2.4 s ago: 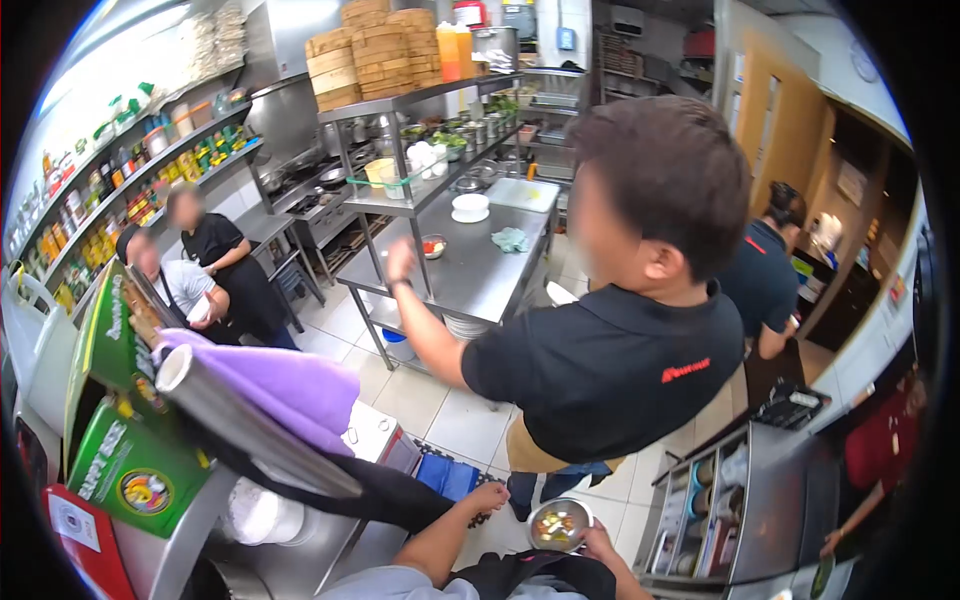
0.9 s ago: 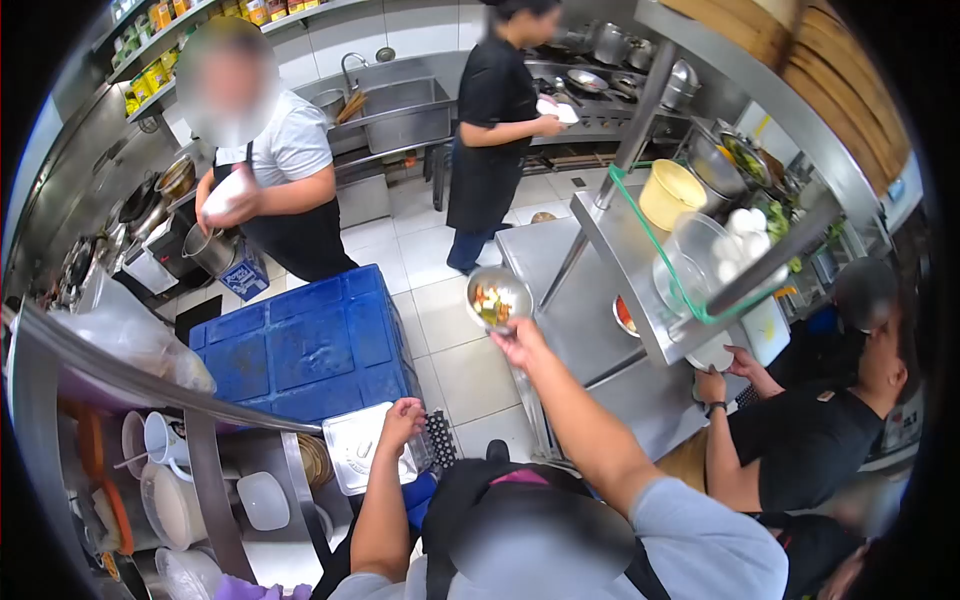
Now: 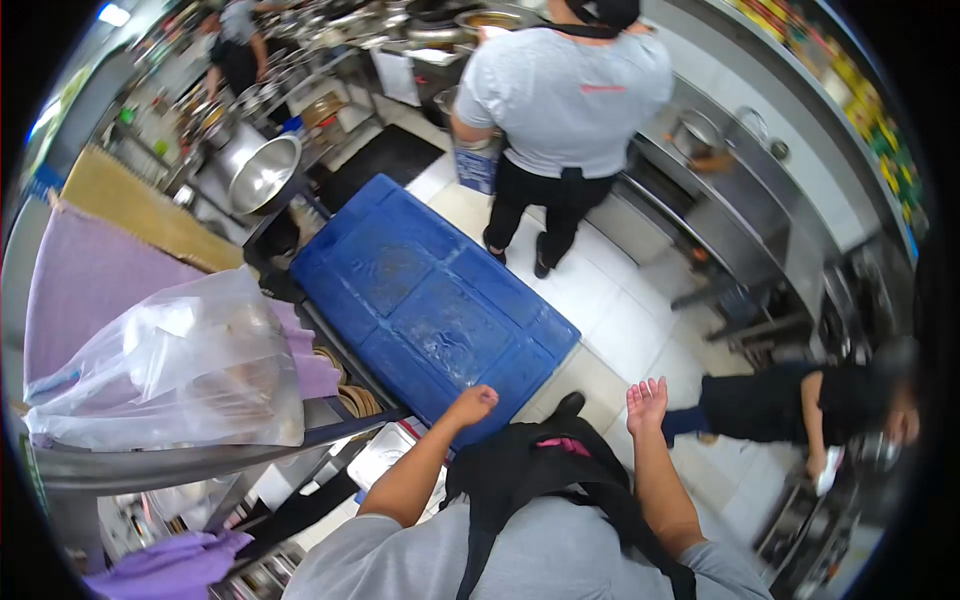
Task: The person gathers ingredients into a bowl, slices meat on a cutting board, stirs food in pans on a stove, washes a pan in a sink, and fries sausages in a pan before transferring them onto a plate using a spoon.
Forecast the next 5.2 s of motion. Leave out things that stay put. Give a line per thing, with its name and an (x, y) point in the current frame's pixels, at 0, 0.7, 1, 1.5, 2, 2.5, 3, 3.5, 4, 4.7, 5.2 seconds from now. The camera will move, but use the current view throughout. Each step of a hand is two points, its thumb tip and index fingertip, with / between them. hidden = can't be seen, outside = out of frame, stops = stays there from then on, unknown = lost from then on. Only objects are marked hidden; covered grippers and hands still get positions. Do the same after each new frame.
large blue cooler lid: (432, 300) (426, 310) (431, 315) (445, 320) (462, 300) (452, 292) (465, 268) (481, 262) (465, 267) (478, 260) (489, 264)
left hand: (495, 399)/(495, 398) (482, 439)/(471, 456) (455, 436)/(461, 452) (477, 430)/(480, 441) (536, 391)/(543, 405) (542, 378)/(546, 392) (537, 361)/(536, 374) (528, 349)/(524, 363) (540, 360)/(534, 372) (516, 368)/(517, 367) (507, 349)/(515, 355)
right hand: (669, 385)/(649, 386) (569, 313)/(576, 319) (558, 320)/(565, 329) (577, 294)/(575, 303) (581, 252)/(580, 263) (573, 270)/(571, 283) (561, 266)/(557, 280) (579, 277)/(573, 292) (587, 270)/(590, 284) (572, 245)/(574, 253) (574, 244)/(575, 250)

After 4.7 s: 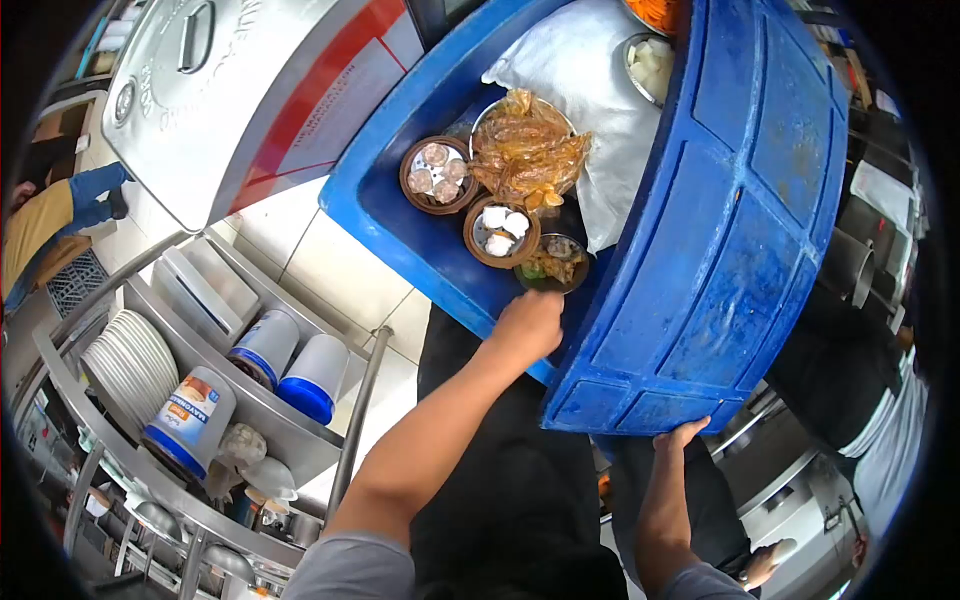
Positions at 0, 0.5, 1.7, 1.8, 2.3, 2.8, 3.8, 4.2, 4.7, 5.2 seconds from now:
small steel bowl of chopped vegetables: hidden hidden hidden hidden (231, 579) (231, 579) (231, 579) (231, 579) (250, 575) (230, 598)
large blue cooler lid: (720, 232) (709, 246) (703, 131) (697, 134) (678, 132) (646, 107) stops
small clear plastic bag of meat: (555, 265) (560, 263) (348, 367) (339, 386) (307, 440) (386, 482) outside (287, 572) (245, 575) (239, 566)
left hand: (553, 320)/(551, 317) (560, 248)/(543, 254) (329, 435)/(335, 439) (328, 454)/(337, 448) (283, 535)/(286, 525) outside outside outside outside unknown
right hand: (710, 417)/(691, 399) (710, 417)/(692, 400) (563, 383)/(499, 377) (567, 382)/(505, 369) (589, 356)/(541, 335) (433, 581)/(421, 506) outside (247, 597)/(255, 570) (255, 589)/(248, 580) outside/(223, 599)

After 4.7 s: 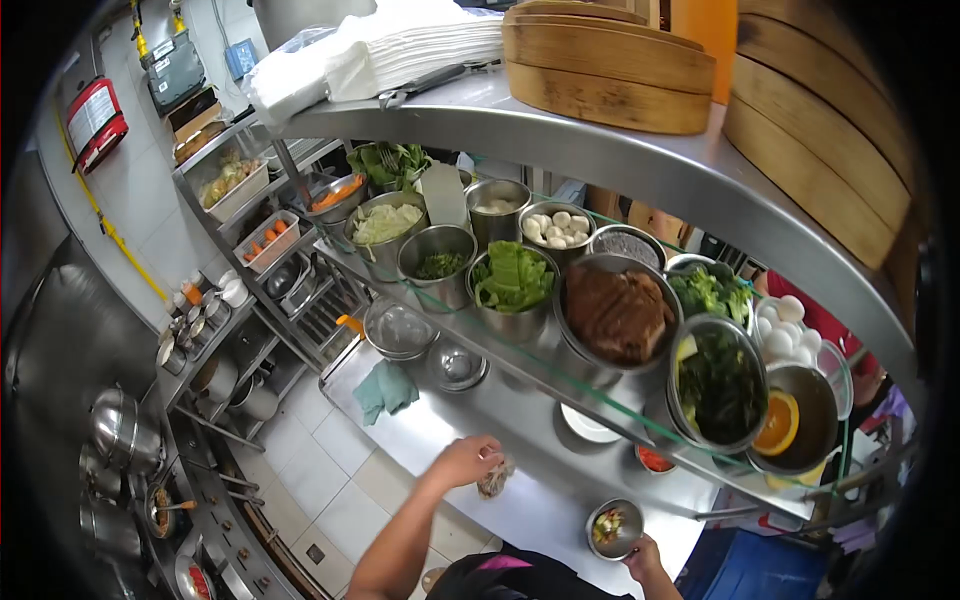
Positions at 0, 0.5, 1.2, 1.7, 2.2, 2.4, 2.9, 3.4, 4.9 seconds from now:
small steel bowl of chopped vegetables: (614, 529) (563, 490) (590, 529) (557, 537) (534, 547) (530, 540) (527, 515) (525, 517) (526, 429)
left hand: (501, 460)/(492, 447) (487, 177)/(492, 171) (451, 167)/(454, 170) (467, 188)/(464, 195) (470, 179)/(465, 180) (453, 179)/(448, 178) (445, 174)/(443, 166) (462, 172)/(460, 163) (468, 428)/(476, 418)
right hand: (633, 542)/(631, 533) (592, 496)/(590, 491) (609, 546)/(609, 543) (569, 558)/(569, 566) (539, 572)/(537, 577) (534, 567)/(538, 560) (535, 547)/(540, 535) (532, 550)/(537, 542) (533, 450)/(534, 445)

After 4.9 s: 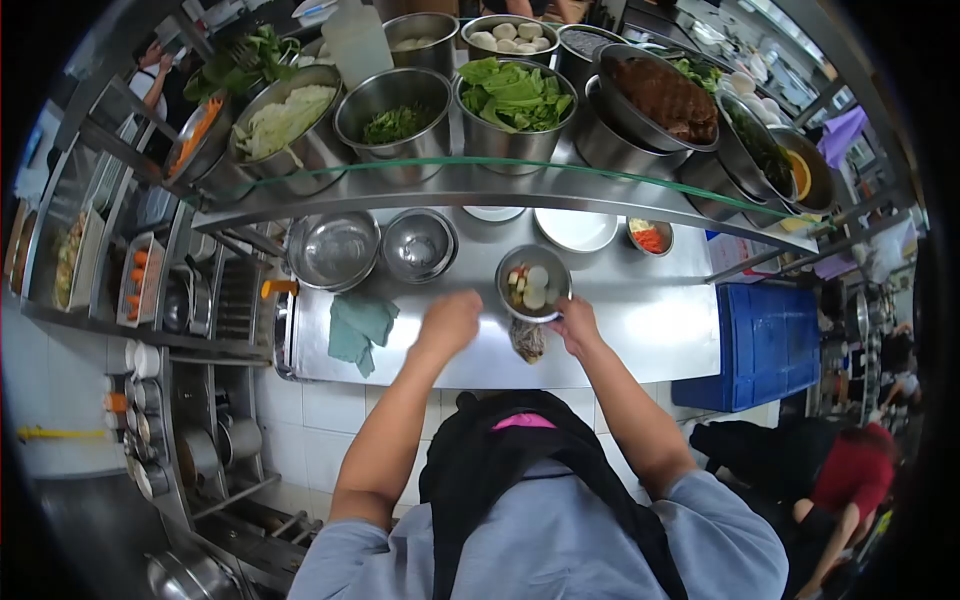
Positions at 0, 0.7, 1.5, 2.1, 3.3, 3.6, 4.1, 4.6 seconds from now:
small steel bowl of chopped vegetables: (533, 283) (492, 272) stops
small clear plastic bag of meat: (526, 339) (472, 357) (212, 343) (213, 265) (345, 127) (340, 125) (337, 124) (317, 106)
kitchen knife with orange handle: hidden hidden (306, 180) (306, 180) (300, 104) (306, 136) (327, 153) (282, 122)
left hand: (487, 318)/(484, 302) (450, 362)/(454, 353) (196, 346)/(205, 330) (231, 229)/(239, 218) (270, 111)/(274, 111) (282, 137)/(286, 130) (298, 154)/(302, 148) (270, 111)/(277, 107)
right hand: (554, 301)/(549, 296) (468, 353)/(471, 350) (220, 349)/(222, 358) (213, 261)/(219, 270) (342, 146)/(345, 156) (339, 153)/(341, 154) (338, 157)/(341, 160) (282, 191)/(288, 197)

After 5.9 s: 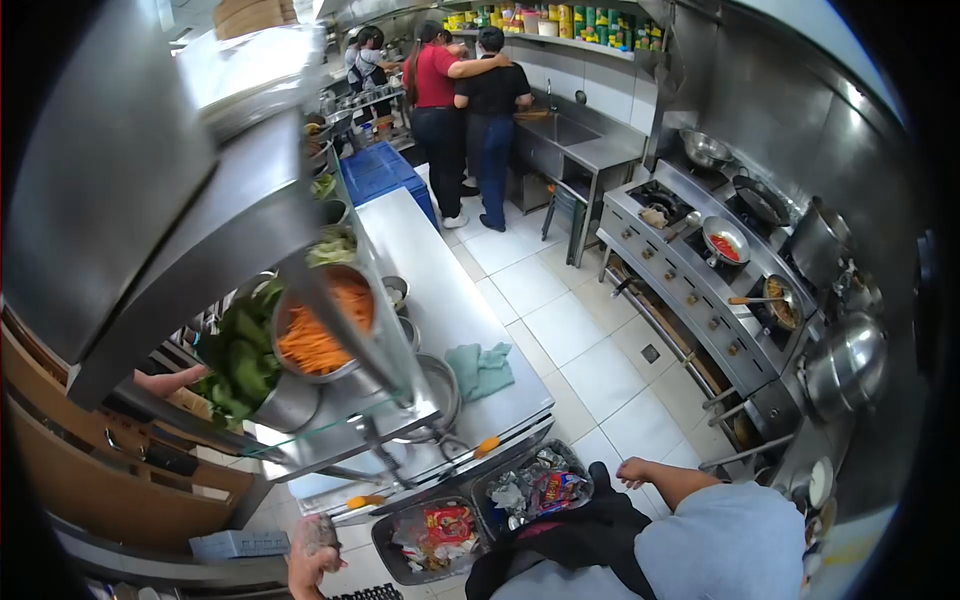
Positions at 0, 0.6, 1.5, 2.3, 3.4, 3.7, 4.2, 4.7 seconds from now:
small clear plastic bag of meat: (315, 537) (522, 351) hidden hidden hidden hidden hidden hidden
long steel ladle with wooden handle: (762, 300) (762, 300) (762, 300) (775, 295) (773, 273) (777, 279) (775, 261) (771, 284)
left hand: (332, 550)/(317, 515) (515, 344)/(503, 337) unknown
right hand: (613, 477)/(614, 480) (685, 399)/(683, 401) unknown

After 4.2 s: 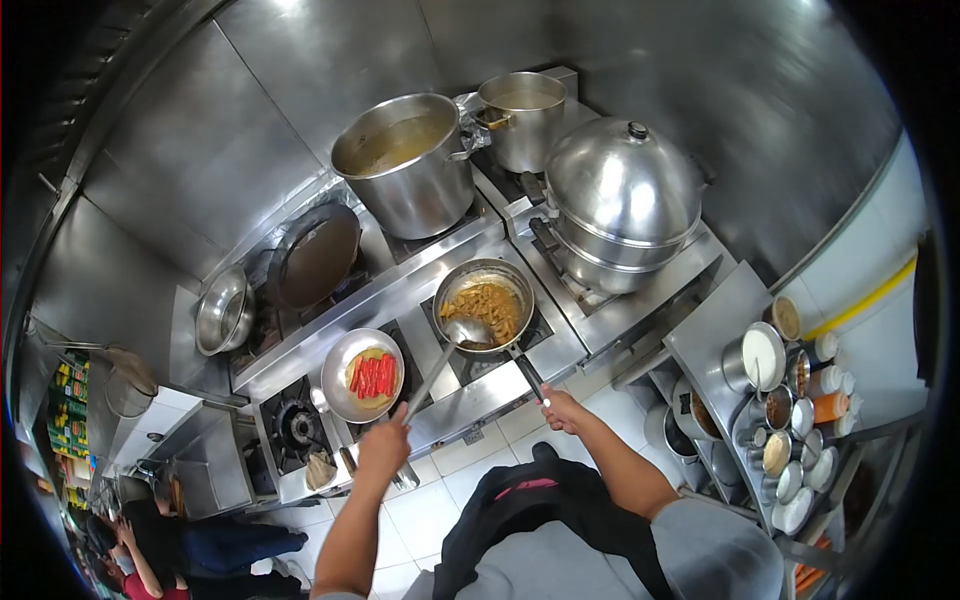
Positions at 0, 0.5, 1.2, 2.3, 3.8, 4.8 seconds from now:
long steel ladle with wooden handle: (434, 375) (461, 362) (483, 368) stops
steel serving spoon: (331, 427) (331, 427) (331, 422) (351, 412) (369, 385) (348, 390)
silver frying pan: (363, 375) (363, 375) (363, 375) (354, 379) (343, 386) (343, 386)
left hand: (409, 427)/(405, 402) (473, 412)/(463, 398) (340, 449)/(339, 452) (331, 430)/(334, 437) (340, 424)/(337, 424) (322, 431)/(321, 418)
right hand: (543, 384)/(537, 404) (543, 384)/(538, 404) (554, 382)/(544, 399) (411, 476)/(414, 474) (564, 499)/(562, 500) (576, 500)/(574, 501)

